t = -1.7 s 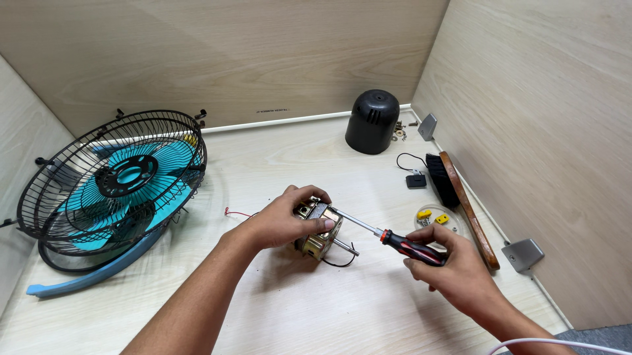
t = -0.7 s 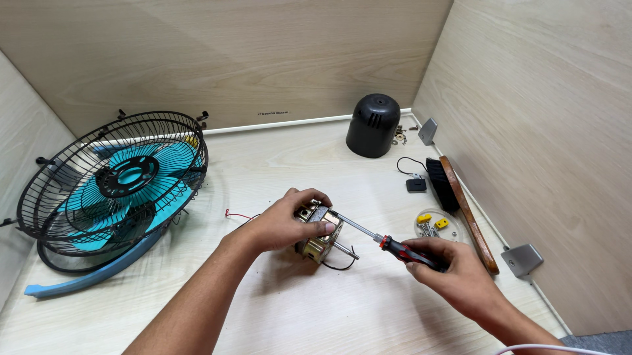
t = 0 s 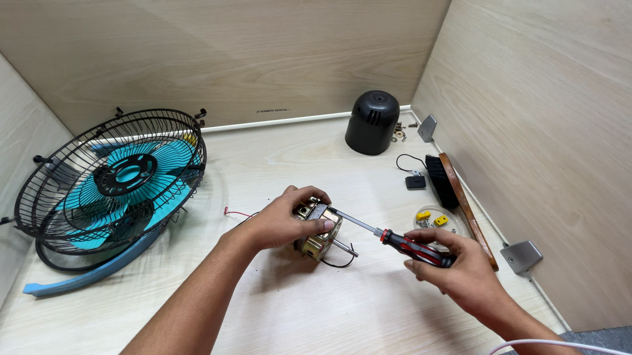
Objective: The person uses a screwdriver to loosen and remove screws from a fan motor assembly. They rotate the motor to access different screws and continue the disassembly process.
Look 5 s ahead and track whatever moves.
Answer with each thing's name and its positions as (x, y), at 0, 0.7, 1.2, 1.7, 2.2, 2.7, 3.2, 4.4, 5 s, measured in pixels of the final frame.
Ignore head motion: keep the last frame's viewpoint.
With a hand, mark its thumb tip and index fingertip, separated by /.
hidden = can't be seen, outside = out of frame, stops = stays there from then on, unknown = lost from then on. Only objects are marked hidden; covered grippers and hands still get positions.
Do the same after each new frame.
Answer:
left hand: (334, 227)/(328, 205) (334, 226)/(328, 205) (334, 225)/(328, 205) (334, 226)/(328, 205) (336, 227)/(305, 184) (335, 226)/(312, 196) (335, 227)/(318, 202) stops

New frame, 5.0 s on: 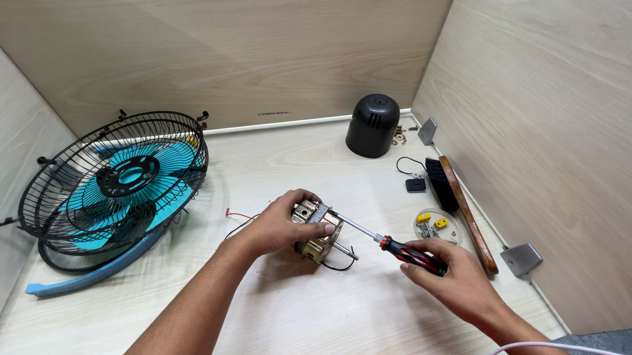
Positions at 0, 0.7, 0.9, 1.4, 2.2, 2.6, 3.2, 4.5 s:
right hand: (403, 270)/(412, 255) (409, 266)/(412, 253) (402, 267)/(408, 247) (403, 264)/(410, 242) (399, 266)/(407, 241) (405, 264)/(411, 247) stops

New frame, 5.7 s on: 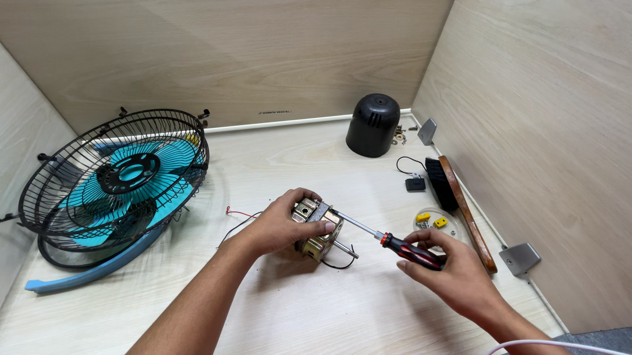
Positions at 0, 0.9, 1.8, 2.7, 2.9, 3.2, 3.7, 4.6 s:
left hand: (336, 228)/(316, 201) (334, 227)/(315, 201) (336, 229)/(318, 202) (336, 228)/(317, 201) (335, 228)/(316, 202) (335, 228)/(316, 201) (335, 228)/(316, 202) (315, 199)/(318, 201)

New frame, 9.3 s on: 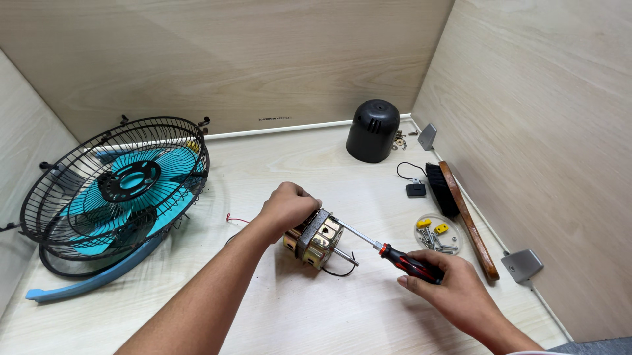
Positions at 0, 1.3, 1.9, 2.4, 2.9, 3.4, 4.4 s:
left hand: (315, 207)/(308, 207) (320, 199)/(312, 206) (323, 197)/(316, 207) (319, 204)/(315, 209) (329, 197)/(310, 210) (314, 208)/(313, 210) (328, 197)/(313, 214)
right hand: (396, 280)/(409, 266) (401, 283)/(414, 269) (397, 282)/(411, 269) (401, 280)/(412, 271) (400, 281)/(410, 270) (402, 280)/(411, 274) (395, 280)/(405, 281)

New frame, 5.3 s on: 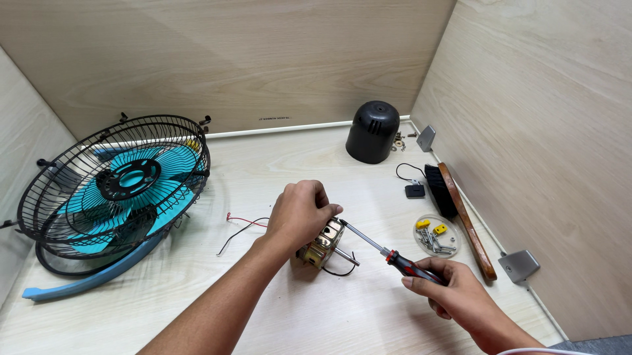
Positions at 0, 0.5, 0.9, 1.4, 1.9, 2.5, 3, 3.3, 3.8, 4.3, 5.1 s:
red and black screwdriver: (394, 258) (398, 263) (399, 263) (407, 255) (390, 224) (357, 202) (397, 205) (432, 199) (448, 206) (431, 234) (419, 264)
metal fan motor: (317, 240) (317, 240) (317, 239) (317, 243) (315, 237) (311, 232) (324, 232) (324, 232) (324, 232) (324, 232) (344, 246)
long silver screw: (340, 220) (340, 220) (340, 220) hidden hidden (330, 216) (373, 219) hidden hidden hidden hidden
left hand: (341, 212)/(326, 214) (337, 219)/(325, 214) (338, 219)/(325, 214) (336, 219)/(327, 214) (316, 210)/(315, 207) (316, 210)/(316, 209) (344, 195)/(348, 193) (391, 209)/(395, 203) (417, 214)/(425, 199) (403, 194)/(392, 176) (348, 250)/(331, 220)
right hand: (402, 282)/(413, 281) (409, 285)/(419, 287) (409, 285)/(419, 287) (416, 276)/(423, 286) (373, 247)/(375, 245) (334, 221)/(340, 229) (376, 224)/(377, 233) (413, 219)/(418, 228) (432, 226)/(431, 230) (423, 258)/(418, 256) (408, 288)/(408, 288)

